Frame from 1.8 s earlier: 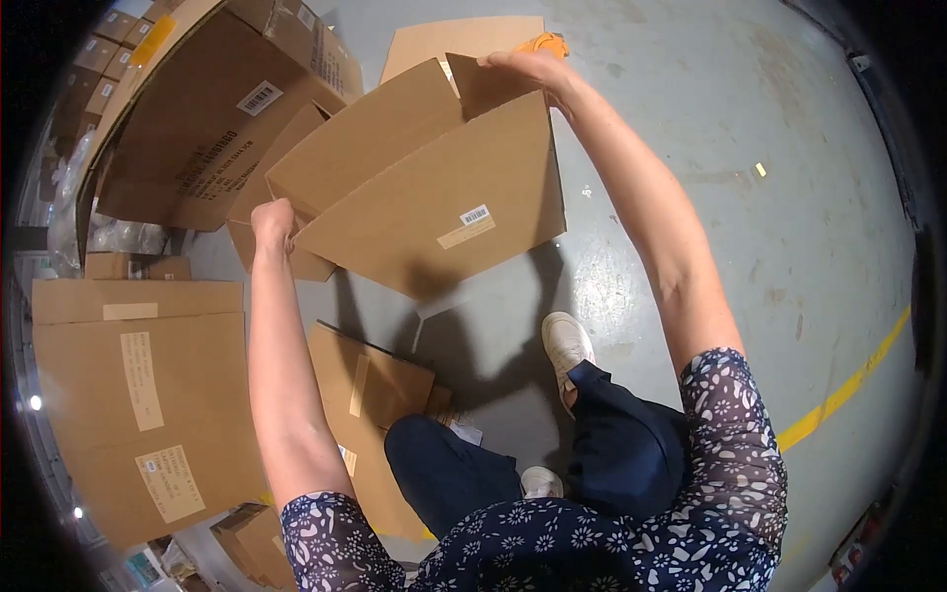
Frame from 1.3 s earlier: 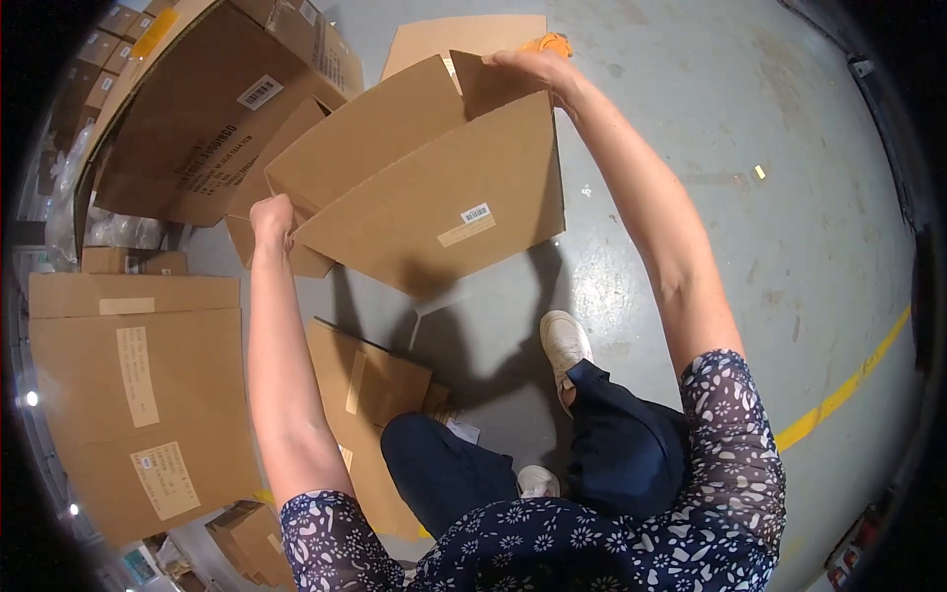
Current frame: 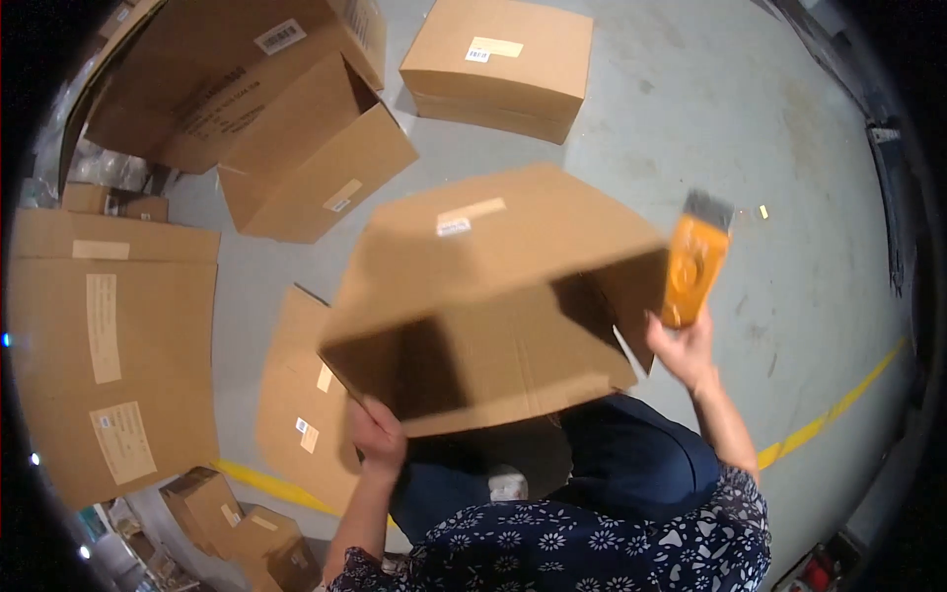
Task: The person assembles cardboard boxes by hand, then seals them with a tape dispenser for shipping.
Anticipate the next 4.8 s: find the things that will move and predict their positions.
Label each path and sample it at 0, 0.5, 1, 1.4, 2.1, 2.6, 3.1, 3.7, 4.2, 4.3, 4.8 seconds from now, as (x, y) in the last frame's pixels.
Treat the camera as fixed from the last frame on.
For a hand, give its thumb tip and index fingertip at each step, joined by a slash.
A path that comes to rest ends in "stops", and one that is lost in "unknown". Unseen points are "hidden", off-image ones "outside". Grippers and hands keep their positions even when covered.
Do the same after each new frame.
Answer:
orange tape dispenser: (695, 259) (692, 302) (687, 303) (686, 301) (687, 301) (687, 302) hidden hidden hidden hidden (722, 173)
brown cardboard box with labels: (496, 300) (533, 303) (526, 305) (526, 304) (531, 304) (531, 307) (529, 288) (511, 294) (511, 295) (509, 297) (525, 280)
left hand: (371, 399)/(364, 382) (451, 440)/(444, 420) (450, 444)/(446, 427) (454, 443)/(447, 426) (457, 441)/(445, 418) (458, 440)/(444, 418) (473, 423)/(462, 384) (501, 410)/(498, 378) (500, 413)/(498, 381) (498, 413)/(495, 380) (394, 354)/(384, 337)
right hand: (651, 315)/(661, 286) (645, 357)/(659, 332) (638, 360)/(655, 330) (640, 357)/(656, 326) (648, 348)/(657, 323) (668, 337)/(660, 324) unknown

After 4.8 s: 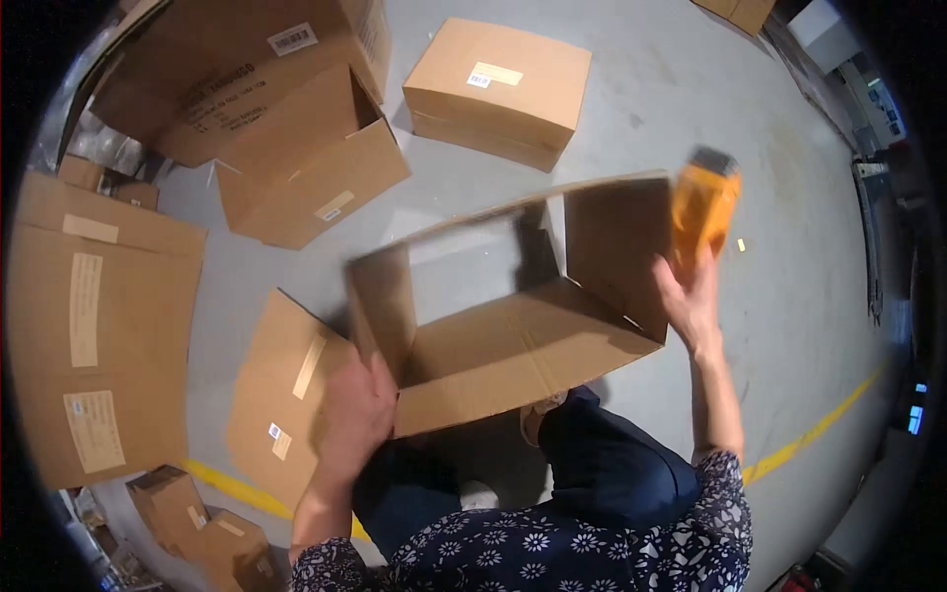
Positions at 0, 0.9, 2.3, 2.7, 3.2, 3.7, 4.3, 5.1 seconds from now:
orange tape dispenser: (704, 210) (583, 226) (590, 73) (580, 224) (556, 244) (536, 269) (533, 270) (509, 265)
brown cardboard box with labels: (511, 300) (483, 299) (471, 255) (456, 275) (487, 264) (468, 264) stops
left hand: (378, 363)/(368, 346) (440, 453)/(450, 352) (398, 279)/(347, 264) (406, 280)/(340, 260) (410, 281)/(402, 249) (458, 259)/(484, 263) (463, 263)/(484, 264) (344, 256)/(351, 264)
right hand: (661, 259)/(676, 231) (567, 248)/(577, 258) (558, 179)/(580, 123) (551, 270)/(555, 245) (582, 245)/(589, 262) (573, 255)/(579, 279) (568, 260)/(574, 285) (528, 255)/(540, 279)

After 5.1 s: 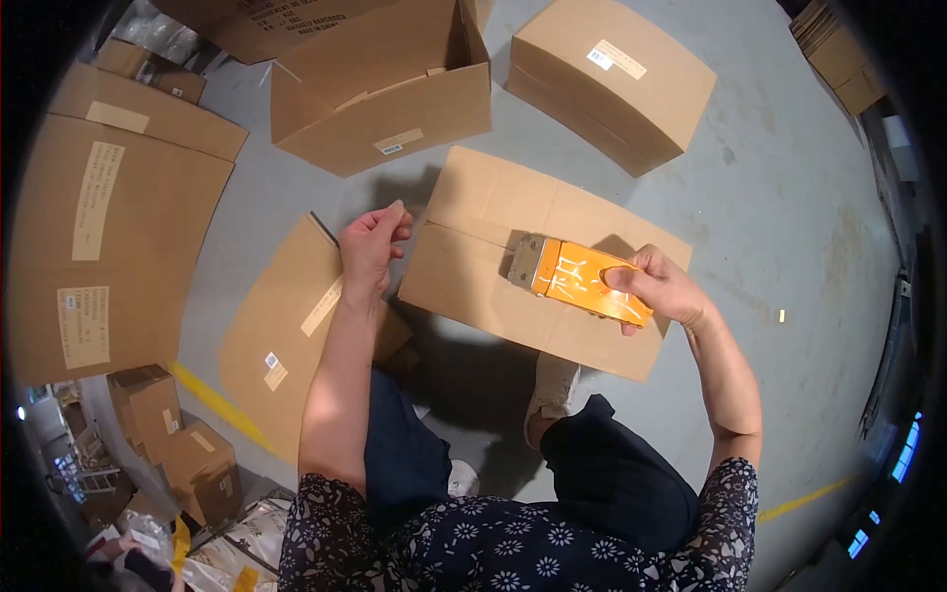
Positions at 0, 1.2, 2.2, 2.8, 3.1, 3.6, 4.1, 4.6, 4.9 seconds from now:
orange tape dispenser: (583, 277) (733, 350) hidden (673, 319) (715, 349) (664, 348) (711, 309) (765, 152) (649, 79)
brown cardboard box with labels: (540, 259) (561, 264) (546, 238) (554, 231) (593, 249) (645, 206) (639, 184) (547, 228) (467, 247)
brown cardboard box with labels: (610, 81) (610, 81) (610, 81) (610, 81) (610, 81) (610, 81) (610, 81) (610, 81) (647, 55)
left hand: (397, 205)/(402, 215) (484, 222)/(455, 169) (666, 294)/(676, 230) (427, 168)/(392, 155) (444, 224)/(451, 214) (466, 251)/(472, 259) (624, 185)/(616, 125) (468, 271)/(493, 264) (385, 301)/(410, 286)
right hand: (609, 276)/(609, 301) (748, 357)/(759, 376) (677, 376)/(694, 389) (687, 296)/(660, 311) (713, 338)/(693, 338) (690, 325)/(669, 328) (717, 300)/(700, 302) (736, 154)/(753, 147) (649, 115)/(651, 101)

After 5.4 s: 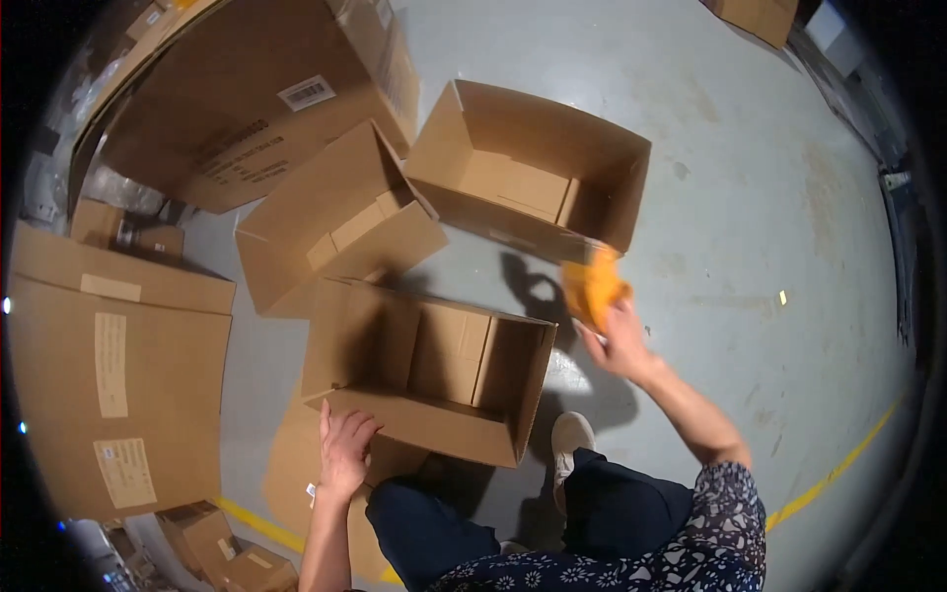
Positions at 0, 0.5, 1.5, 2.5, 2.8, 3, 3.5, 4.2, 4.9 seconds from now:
orange tape dispenser: (593, 287) (636, 206) (672, 322) (573, 325) (685, 262) (759, 295) (742, 311) (747, 316) (725, 298)
brown cardboard box with labels: (426, 370) (398, 275) (423, 238) stops
brown cardboard box with labels: (528, 170) (506, 154) (519, 133) stops
brown cardboard box with labels: (303, 474) (303, 474) (336, 476) (435, 415) (519, 366) (594, 352) (608, 362) (627, 377) (582, 383)
left hand: (364, 441)/(376, 425) (376, 355)/(383, 334) (402, 407)/(375, 424) (525, 451)/(488, 417) (436, 340)/(405, 298) (486, 370)/(482, 354) (536, 388)/(527, 371) (478, 427)/(480, 403) (443, 378)/(422, 373)
right hand: (587, 325)/(588, 301) (604, 211)/(604, 210) (664, 324)/(658, 324) (549, 384)/(544, 348) (662, 365)/(663, 329) (701, 316)/(725, 304) (705, 291)/(691, 289) (709, 330)/(712, 318) (687, 353)/(706, 337)

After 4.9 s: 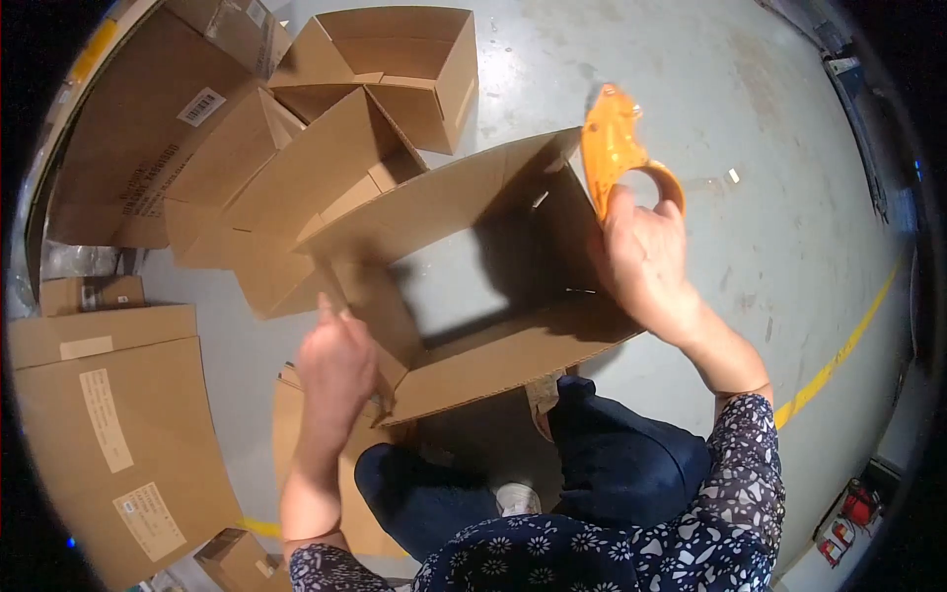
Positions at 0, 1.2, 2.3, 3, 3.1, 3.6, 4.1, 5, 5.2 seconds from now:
orange tape dispenser: (618, 151) (642, 214) (562, 236) (533, 270) (533, 272) (516, 282) (462, 293) (470, 297) (595, 267)
brown cardboard box with labels: (473, 278) (465, 261) (447, 293) (441, 289) (441, 289) (441, 289) (441, 289) (472, 293) (479, 294)
left hand: (352, 316)/(337, 319) (415, 336)/(341, 325) (405, 319)/(307, 316) (446, 314)/(443, 294) (449, 290)/(481, 285) (445, 290)/(456, 288) (319, 318)/(326, 324) (418, 314)/(362, 270) (419, 316)/(356, 272)
right hand: (598, 224)/(608, 197) (593, 262)/(606, 236) (549, 278)/(531, 243) (558, 260)/(589, 264) (559, 260)/(589, 262) (536, 272)/(552, 281) (463, 281)/(498, 298) (470, 292)/(509, 307) (606, 259)/(640, 275)

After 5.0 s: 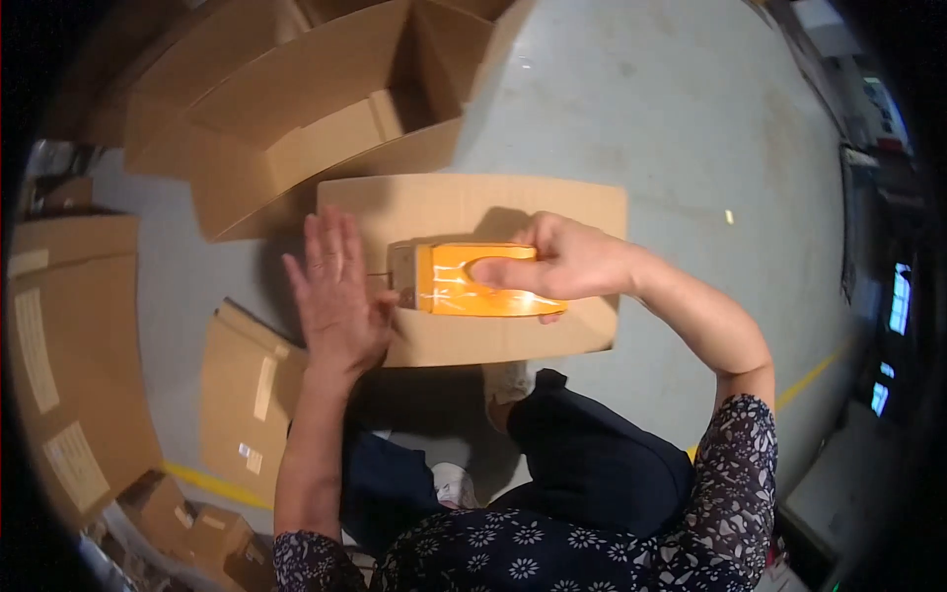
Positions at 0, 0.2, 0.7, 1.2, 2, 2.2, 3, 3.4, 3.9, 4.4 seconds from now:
orange tape dispenser: (476, 280) (609, 280) (658, 282) (648, 291) (611, 333) (632, 282) (641, 171) (631, 33) (410, 232) (551, 261)
brown cardboard box with labels: (471, 271) (475, 273) (472, 271) (475, 255) (458, 253) (467, 251) (586, 278) (205, 144) (152, 252) (152, 252)
left hand: (403, 282)/(346, 214) (405, 284)/(338, 215) (409, 282)/(338, 218) (614, 257)/(604, 192) (593, 256)/(589, 186) (605, 261)/(603, 190) (443, 409)/(393, 333) (135, 376)/(110, 363) (215, 323)/(228, 316) (254, 374)/(208, 348)
right hand: (484, 276)/(513, 299) (629, 278)/(648, 300) (664, 278)/(678, 296) (641, 291)/(664, 314) (609, 331)/(611, 346) (625, 281)/(620, 306) (718, 316)/(713, 298) (562, 148)/(517, 128) (408, 278)/(396, 275) (554, 297)/(542, 302)

